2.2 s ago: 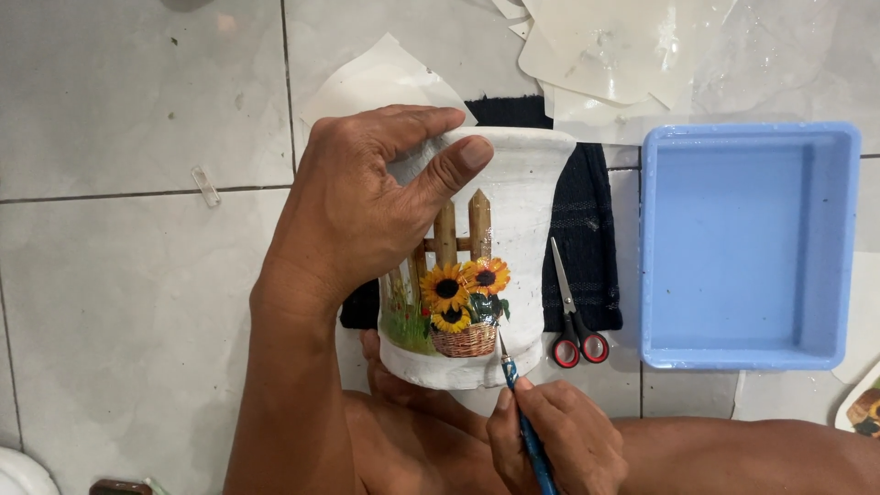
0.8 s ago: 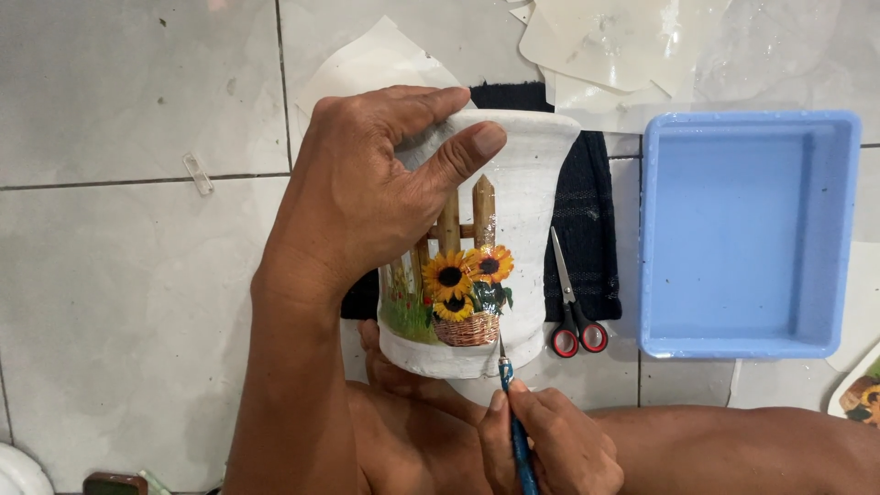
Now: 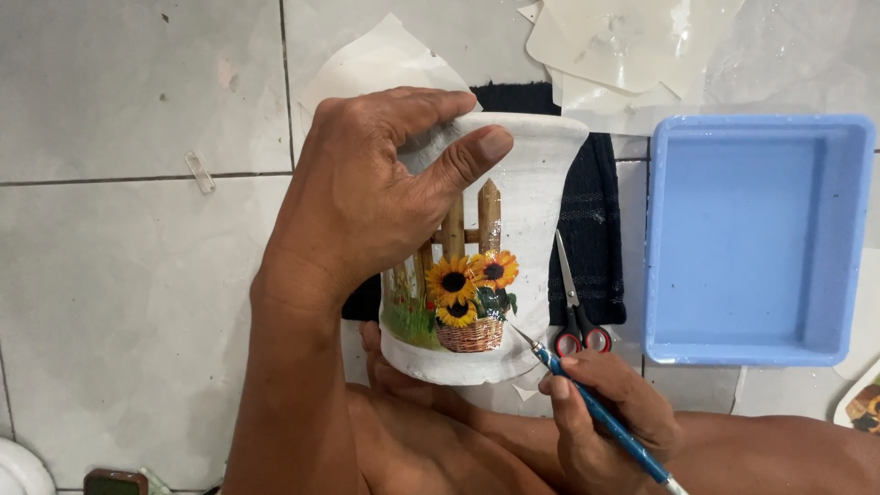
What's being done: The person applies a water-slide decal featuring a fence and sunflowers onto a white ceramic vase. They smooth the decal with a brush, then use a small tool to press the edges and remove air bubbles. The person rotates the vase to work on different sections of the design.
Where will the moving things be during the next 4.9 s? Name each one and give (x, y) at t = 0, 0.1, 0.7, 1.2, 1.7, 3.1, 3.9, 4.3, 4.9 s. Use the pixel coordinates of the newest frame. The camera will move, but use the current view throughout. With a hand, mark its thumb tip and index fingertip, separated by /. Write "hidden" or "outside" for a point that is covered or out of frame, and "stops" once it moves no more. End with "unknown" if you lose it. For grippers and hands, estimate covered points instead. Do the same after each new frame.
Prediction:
blue-handled craft knife: (602, 415) (601, 412) (604, 402) (605, 399) (608, 391) (598, 405) (642, 287) (640, 272) (633, 267)
right hand: (563, 378)/(568, 365) (559, 375)/(562, 359) (558, 370)/(563, 358) (560, 367)/(563, 357) (564, 362)/(564, 353) (541, 378)/(547, 362) (574, 295)/(565, 289) (551, 292)/(560, 302) (548, 289)/(553, 294)

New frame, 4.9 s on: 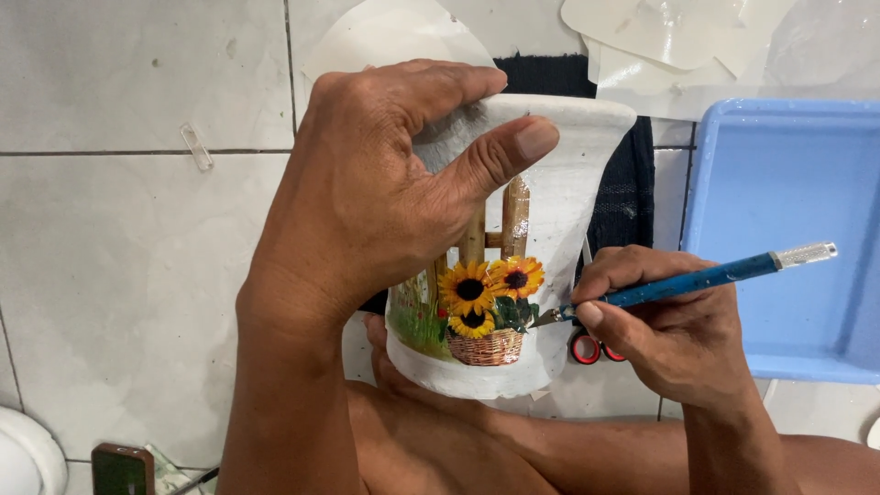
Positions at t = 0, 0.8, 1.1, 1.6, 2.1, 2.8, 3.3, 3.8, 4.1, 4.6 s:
blue-handled craft knife: (683, 285) (721, 306) (694, 339) (675, 331) (676, 328) (675, 324) (651, 425) (619, 423) (618, 421) (611, 422)
right hand: (579, 303)/(585, 308) (624, 318)/(628, 312) (610, 320)/(611, 324) (590, 316)/(591, 322) (591, 313)/(595, 321) (595, 310)/(595, 317) (595, 376)/(608, 359) (573, 367)/(588, 363) (567, 369)/(587, 366) (574, 371)/(582, 365)

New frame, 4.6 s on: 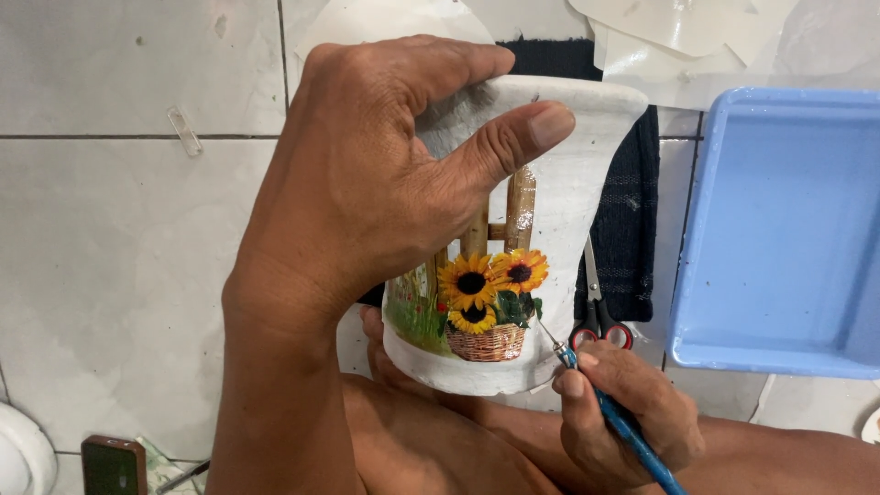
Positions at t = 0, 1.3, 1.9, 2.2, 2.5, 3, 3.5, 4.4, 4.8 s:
blue-handled craft knife: (616, 417) (642, 409) (648, 411) (641, 407) (648, 410) (646, 408) (650, 410) (652, 430) outside
left hand: (566, 115)/(513, 71) (566, 117)/(510, 64) (564, 122)/(509, 66) (567, 119)/(512, 64) (569, 123)/(509, 67) (570, 120)/(510, 63) (568, 121)/(509, 65) (566, 123)/(512, 62) (578, 259)/(551, 200)
right hand: (578, 364)/(586, 358) (586, 368)/(596, 358) (596, 367)/(601, 359) (584, 361)/(585, 353) (595, 365)/(597, 362) (583, 357)/(584, 358) (593, 359)/(591, 356) (591, 389)/(590, 380) (641, 422)/(640, 417)

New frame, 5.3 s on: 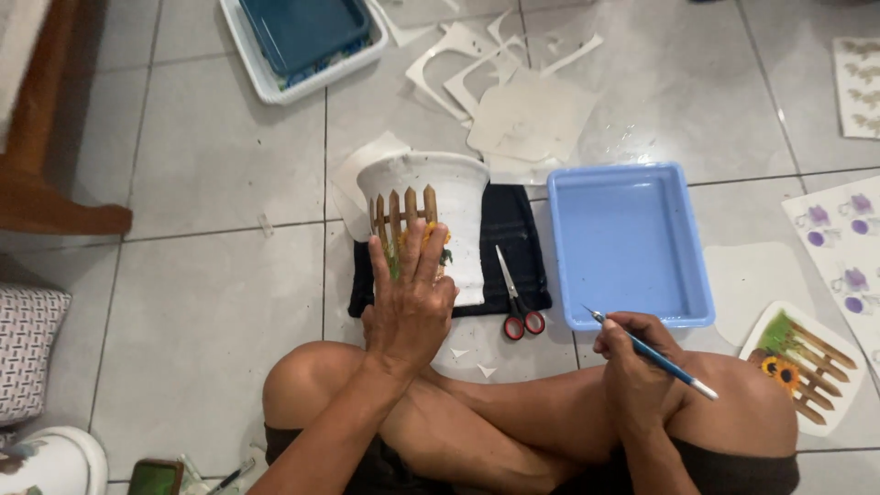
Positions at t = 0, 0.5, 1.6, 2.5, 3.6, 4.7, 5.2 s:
blue-handled craft knife: (649, 352) (640, 351) (629, 344) (719, 352) (705, 362) (691, 353) (687, 352)
left hand: (448, 278)/(441, 298) (402, 369)/(401, 371) (534, 87)/(494, 132) (633, 289)/(630, 247) (426, 261)/(406, 203) (427, 245)/(363, 186) (419, 256)/(346, 205)
right hand: (610, 320)/(608, 320) (604, 321)/(598, 326) (593, 316)/(586, 319) (710, 340)/(705, 334) (666, 322)/(668, 322) (653, 318)/(653, 319) (648, 318)/(650, 317)

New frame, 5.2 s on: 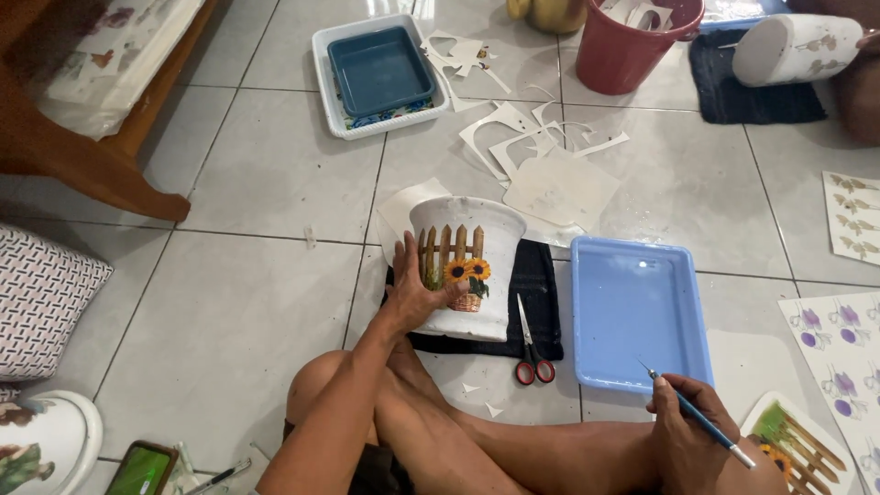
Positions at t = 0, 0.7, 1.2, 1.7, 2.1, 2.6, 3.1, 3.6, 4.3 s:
white ceramic vase with fence and sunflower decal: (465, 268) (473, 272) (502, 278) (499, 279) (496, 279) (491, 279) (491, 280) (482, 279) (476, 281)
left hand: (466, 286)/(404, 232) (498, 328)/(406, 249) (534, 333)/(434, 281) (529, 332)/(456, 283) (522, 329)/(460, 287) (508, 326)/(477, 292) (502, 324)/(466, 286) (474, 318)/(440, 279) (460, 316)/(472, 275)
right hand: (663, 378)/(664, 378) (650, 376)/(653, 375) (654, 383)/(654, 380) (651, 384)/(652, 383) (647, 385)/(649, 383) (648, 385)/(652, 384) (649, 388)/(651, 386) stops

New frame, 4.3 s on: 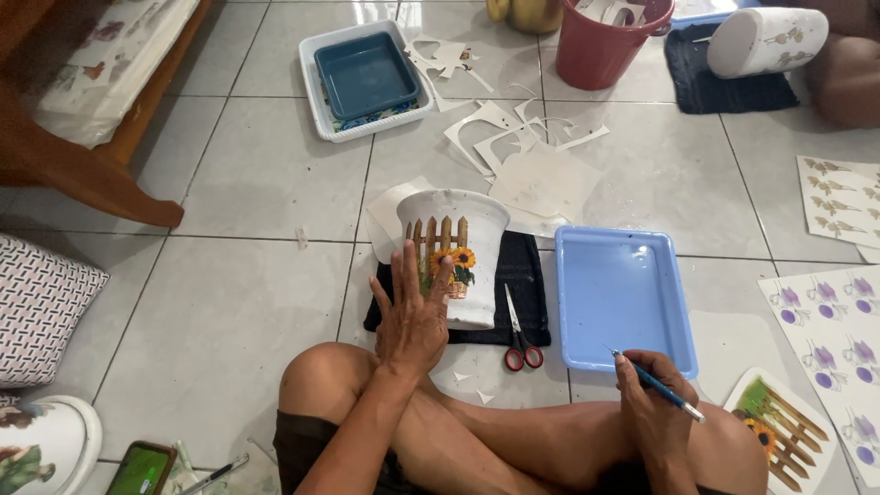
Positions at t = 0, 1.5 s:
white ceramic vase with fence and sunflower decal: (452, 258) (429, 294)
left hand: (442, 297)/(451, 255) (327, 313)/(263, 282)

